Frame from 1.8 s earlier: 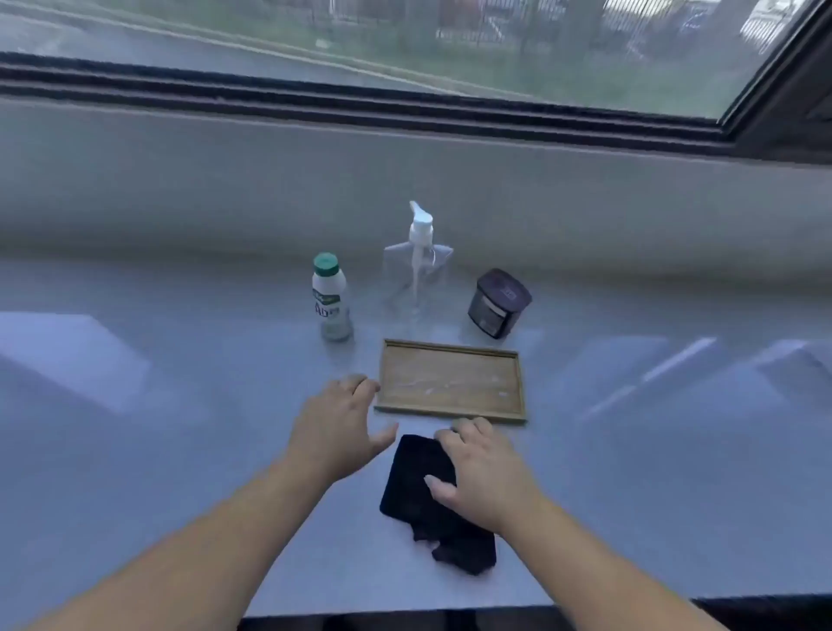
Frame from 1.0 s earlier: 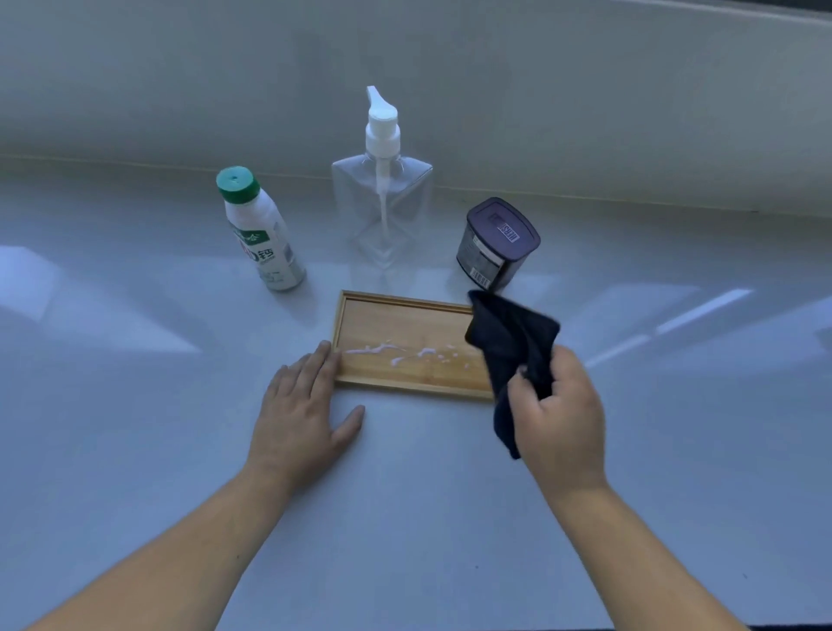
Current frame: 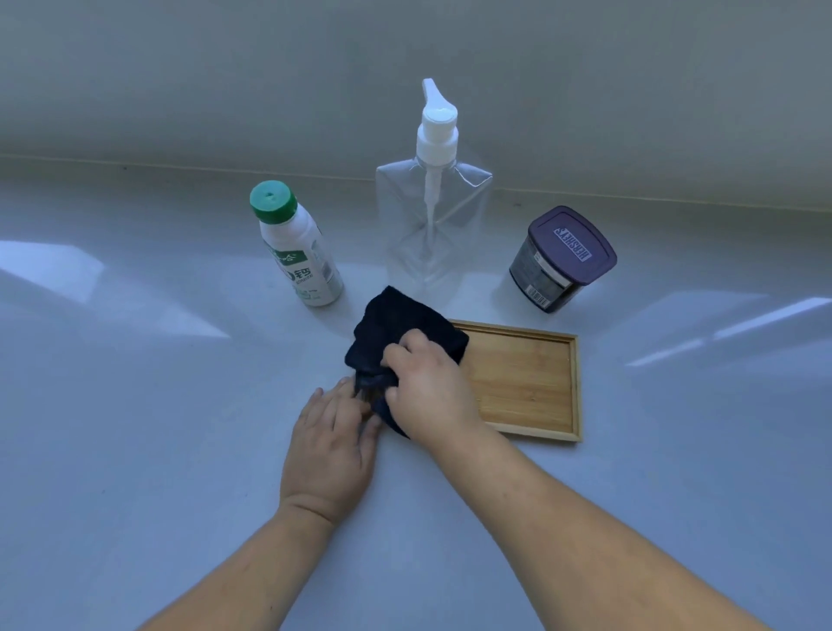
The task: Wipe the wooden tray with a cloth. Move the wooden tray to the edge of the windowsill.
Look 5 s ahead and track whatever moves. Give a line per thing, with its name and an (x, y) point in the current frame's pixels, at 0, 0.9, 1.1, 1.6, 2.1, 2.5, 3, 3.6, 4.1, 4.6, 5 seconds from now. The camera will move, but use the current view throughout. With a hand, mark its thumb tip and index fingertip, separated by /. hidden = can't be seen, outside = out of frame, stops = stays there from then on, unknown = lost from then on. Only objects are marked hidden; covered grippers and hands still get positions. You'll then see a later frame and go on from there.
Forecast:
black cloth: (403, 346) (392, 368) (398, 372) (534, 386) (438, 348) (424, 384) (524, 383) (469, 536) (433, 562) (451, 515) (451, 515)
rectangular wooden tray: (474, 379) (474, 379) (474, 379) (474, 379) (474, 379) (474, 379) (474, 379) (474, 379) (474, 379) (478, 379) (596, 394)
left hand: (371, 418)/(362, 408) (367, 416)/(360, 423) (366, 418)/(363, 417) (382, 419)/(367, 400) (382, 411)/(362, 371) (382, 415)/(364, 373) (385, 412)/(364, 374) (386, 400)/(360, 370) (387, 399)/(363, 375) (384, 370)/(378, 356) (520, 402)/(513, 387)
right hand: (399, 388)/(394, 370) (398, 405)/(382, 394) (413, 404)/(389, 400) (540, 413)/(526, 399) (425, 350)/(425, 327) (429, 411)/(410, 392) (517, 415)/(504, 399) (518, 516)/(503, 488) outside/(431, 574) (598, 393)/(593, 381) (780, 414)/(734, 398)

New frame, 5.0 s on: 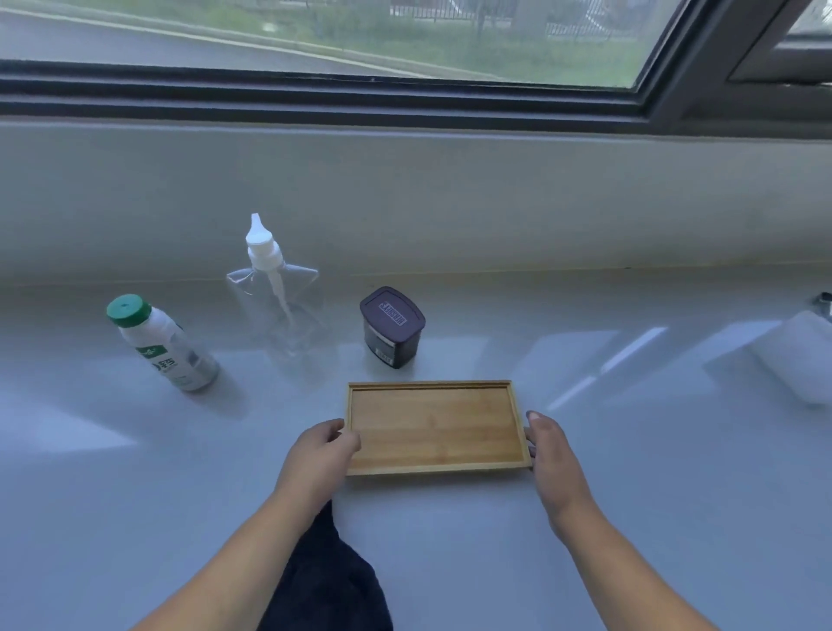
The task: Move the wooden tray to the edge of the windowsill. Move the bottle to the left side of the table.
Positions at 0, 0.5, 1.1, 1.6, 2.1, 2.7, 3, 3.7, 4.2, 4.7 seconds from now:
rectangular wooden tray: (435, 427) (532, 376) (504, 318) (494, 306) (498, 305) (516, 297) stops
white bottle with green cap: (166, 346) (166, 346) (166, 346) (166, 346) (166, 346) (166, 346) (166, 346) (138, 350) outside hidden
left hand: (354, 440)/(359, 431) (490, 380)/(468, 370) (477, 311)/(448, 306) (468, 299)/(466, 296) (499, 308)/(477, 296) (300, 389)/(297, 410) (172, 348)/(104, 334) (130, 350)/(98, 350) outside unknown
right hand: (535, 416)/(521, 411) (651, 352)/(623, 355) (610, 278)/(590, 291) (595, 265)/(579, 280) (581, 296)/(585, 286) (390, 404)/(385, 408) (250, 383)/(250, 378) (179, 352)/(170, 367) outside unknown

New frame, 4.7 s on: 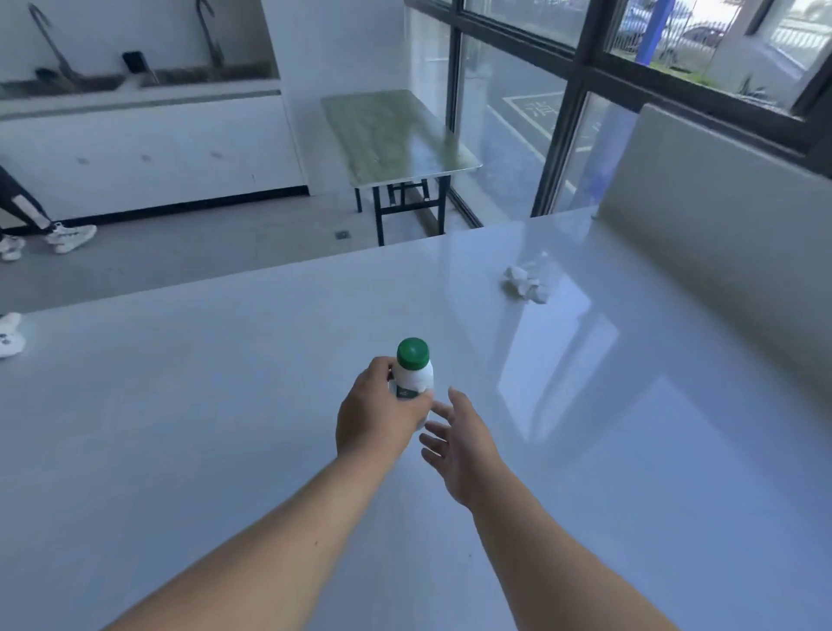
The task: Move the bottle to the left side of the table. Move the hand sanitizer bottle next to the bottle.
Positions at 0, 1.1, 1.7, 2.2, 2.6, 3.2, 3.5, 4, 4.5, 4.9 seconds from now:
white bottle with green cap: (412, 381) (260, 426) hidden hidden hidden hidden hidden (254, 427) stops
clear hand sanitizer pump bottle: outside outside outside outside outside outside outside (527, 384) (351, 376) (339, 382)
left hand: (428, 389)/(404, 377) (267, 431)/(223, 415) (664, 543)/(621, 485) outside outside outside outside (544, 415)/(475, 347) (369, 400)/(307, 354) (361, 405)/(298, 363)
right hand: (446, 393)/(423, 408) (284, 423)/(282, 440) (745, 553)/(755, 523) outside outside outside outside (548, 420)/(538, 426) (389, 403)/(391, 410) (380, 408)/(380, 416)

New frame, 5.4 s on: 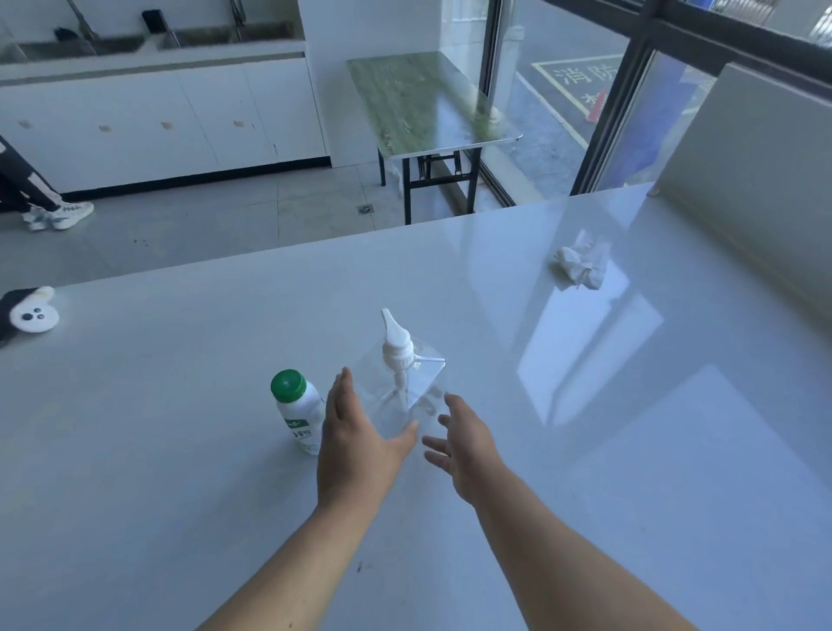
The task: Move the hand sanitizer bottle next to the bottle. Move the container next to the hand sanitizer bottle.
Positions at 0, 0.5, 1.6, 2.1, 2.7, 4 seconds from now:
dark container with purple lid: hidden hidden outside outside outside (491, 441)
left hand: (414, 422)/(346, 372) (616, 511)/(582, 463) unknown
right hand: (447, 398)/(441, 402) (691, 532)/(699, 498) unknown

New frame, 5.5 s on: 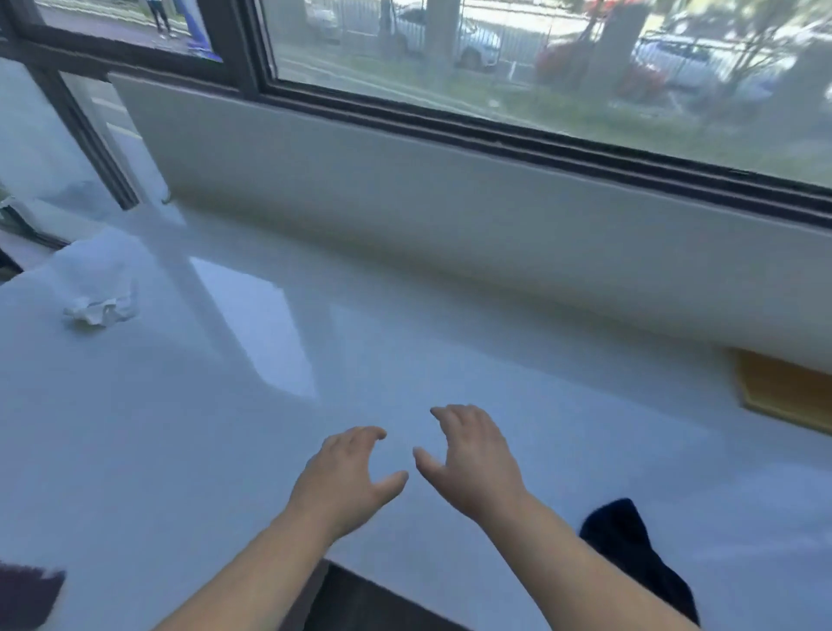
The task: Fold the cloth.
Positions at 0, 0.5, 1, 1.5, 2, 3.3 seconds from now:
black cloth: (637, 559) (637, 559) (631, 591) (622, 562) (611, 456) (618, 462)
left hand: (403, 469)/(384, 427) (656, 591)/(631, 509) (640, 611)/(622, 558) (630, 566)/(616, 531) (623, 447)/(607, 424) (607, 435)/(598, 419)
right hand: (420, 447)/(437, 408) (661, 591)/(649, 536) (665, 614)/(653, 556) (653, 591)/(637, 547) (644, 461)/(630, 432) (656, 468)/(651, 448)

